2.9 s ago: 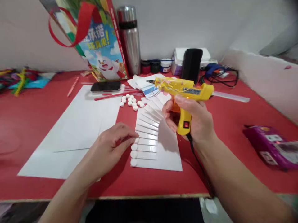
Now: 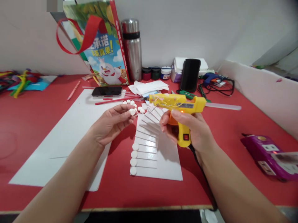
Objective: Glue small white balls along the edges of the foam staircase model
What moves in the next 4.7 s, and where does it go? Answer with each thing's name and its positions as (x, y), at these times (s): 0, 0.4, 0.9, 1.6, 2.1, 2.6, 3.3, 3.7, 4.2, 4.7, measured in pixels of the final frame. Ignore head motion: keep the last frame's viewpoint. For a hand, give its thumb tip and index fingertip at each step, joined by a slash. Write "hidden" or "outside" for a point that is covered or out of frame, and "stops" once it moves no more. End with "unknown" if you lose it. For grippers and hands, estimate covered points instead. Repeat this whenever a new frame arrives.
yellow hot glue gun: (182, 105) (169, 112) (168, 113) (166, 114) (167, 113) (167, 114) (167, 113) (167, 113) (178, 106) (181, 102)
small white foam ball: (133, 111) (133, 113) (133, 113) (133, 112) (133, 113) (133, 112) (132, 111) (132, 111) (133, 112) (137, 117)
left hand: (133, 113)/(133, 107) (133, 115)/(133, 108) (133, 115)/(133, 108) (130, 115)/(132, 107) (132, 115)/(133, 107) (132, 115)/(132, 108) (132, 113)/(131, 108) (132, 113)/(130, 108) (133, 114)/(132, 108) (138, 119)/(136, 114)
right hand: (171, 111)/(164, 124) (160, 118)/(157, 128) (157, 120)/(162, 133) (155, 123)/(162, 135) (156, 122)/(163, 134) (155, 121)/(163, 135) (155, 122)/(163, 136) (155, 122)/(163, 135) (169, 109)/(164, 121) (175, 103)/(171, 117)

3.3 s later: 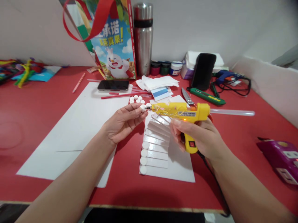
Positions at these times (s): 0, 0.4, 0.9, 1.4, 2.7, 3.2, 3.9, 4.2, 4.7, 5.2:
yellow hot glue gun: (185, 113) (185, 113) (203, 105) (207, 101) (213, 99) stops
small white foam ball: (143, 108) (143, 108) (144, 109) (149, 115) (144, 126) (145, 123) (150, 125) stops
left hand: (143, 110)/(142, 105) (143, 110)/(141, 105) (145, 111)/(143, 105) (150, 117)/(148, 112) (146, 127)/(144, 123) (147, 124)/(146, 119) (150, 127)/(153, 124) (149, 127)/(152, 124) (153, 127)/(149, 126) (144, 123)/(153, 118)
right hand: (171, 122)/(178, 137) (171, 121)/(178, 136) (192, 108)/(183, 121) (200, 102)/(192, 118) (213, 94)/(200, 113) (209, 97)/(199, 112) (211, 95)/(198, 113) (210, 96)/(199, 113) stops

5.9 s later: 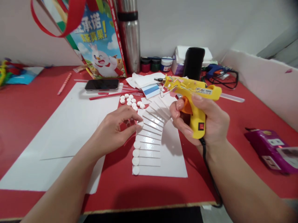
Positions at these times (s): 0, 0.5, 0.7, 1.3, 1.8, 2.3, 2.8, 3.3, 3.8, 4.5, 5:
yellow hot glue gun: (196, 92) (197, 91) (197, 91) (197, 92) (200, 91) (193, 94) (191, 94) (191, 95) (181, 103) (176, 107) (175, 108)
small white foam ball: hidden hidden (135, 109) (135, 109) (133, 103) (128, 103) (136, 107) (133, 105) (129, 102) (133, 105) (133, 105)
left hand: (140, 125)/(143, 122) (134, 116)/(134, 107) (116, 105)/(118, 100) (131, 109)/(140, 108) (136, 106)/(134, 104) (127, 105)/(130, 100) (139, 112)/(137, 91) (137, 110)/(136, 100) (130, 105)/(128, 99) (132, 108)/(131, 100) (132, 107)/(132, 100)
right hand: (194, 92)/(184, 109) (196, 89)/(185, 108) (195, 91)/(185, 108) (193, 94)/(185, 109) (194, 93)/(186, 110) (187, 97)/(178, 111) (186, 97)/(175, 112) (185, 97)/(175, 112) (170, 111)/(168, 123) (163, 116)/(172, 130) (162, 116)/(172, 131)

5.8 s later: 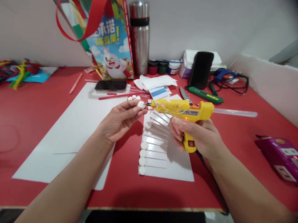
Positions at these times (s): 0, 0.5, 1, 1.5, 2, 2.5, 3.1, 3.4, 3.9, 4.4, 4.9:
yellow hot glue gun: (186, 111) (186, 111) (186, 112) (185, 112) (196, 108) (205, 103) (207, 103) stops
small white foam ball: (141, 105) (142, 105) (143, 107) (141, 104) (140, 103) (142, 134) (145, 137) stops
left hand: (142, 109)/(139, 102) (142, 109)/(140, 102) (143, 110)/(142, 103) (142, 108)/(139, 102) (141, 105)/(138, 102) (144, 136)/(145, 131) (145, 139)/(143, 138) (146, 140)/(142, 142) (149, 137)/(142, 138) (145, 135)/(148, 136) (146, 135)/(146, 137)
right hand: (173, 120)/(181, 134) (171, 121)/(181, 135) (171, 119)/(181, 134) (171, 119)/(181, 134) (184, 113)/(186, 131) (195, 107)/(195, 127) (194, 107)/(196, 128) (194, 107)/(195, 128) stops

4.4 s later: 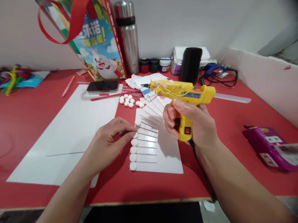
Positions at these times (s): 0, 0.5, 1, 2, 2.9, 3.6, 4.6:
yellow hot glue gun: (185, 95) (184, 95) (185, 95) (189, 93) (176, 103) (167, 107) (166, 108)
left hand: (134, 132)/(138, 133) (135, 132)/(136, 133) (123, 123)/(123, 121) (131, 104)/(130, 104) (124, 104)/(124, 97) (128, 107)/(131, 101) (128, 106)/(129, 100)
right hand: (173, 100)/(176, 120) (172, 101)/(175, 120) (173, 100)/(176, 119) (177, 98)/(178, 117) (162, 109)/(166, 122) (155, 115)/(157, 127) (152, 117)/(160, 130)

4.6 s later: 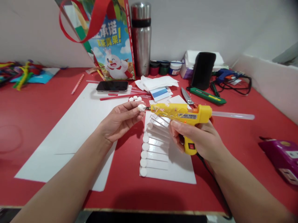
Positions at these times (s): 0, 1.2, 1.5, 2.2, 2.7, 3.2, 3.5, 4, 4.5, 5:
yellow hot glue gun: (186, 115) (186, 115) (185, 115) (201, 107) (205, 107) stops
small white foam ball: (142, 108) (141, 108) (140, 106) (143, 129) (145, 131) (146, 131) (149, 133) stops
left hand: (142, 110)/(143, 103) (142, 111)/(142, 104) (141, 109)/(141, 102) (148, 130)/(143, 128) (149, 132)/(143, 131) (150, 133)/(144, 133) (151, 130)/(146, 132) (152, 139)/(143, 136) (151, 140)/(144, 136) (149, 131)/(146, 131)
right hand: (170, 124)/(176, 137) (172, 122)/(177, 136) (171, 123)/(178, 138) (187, 111)/(187, 127) (189, 110)/(191, 128) stops

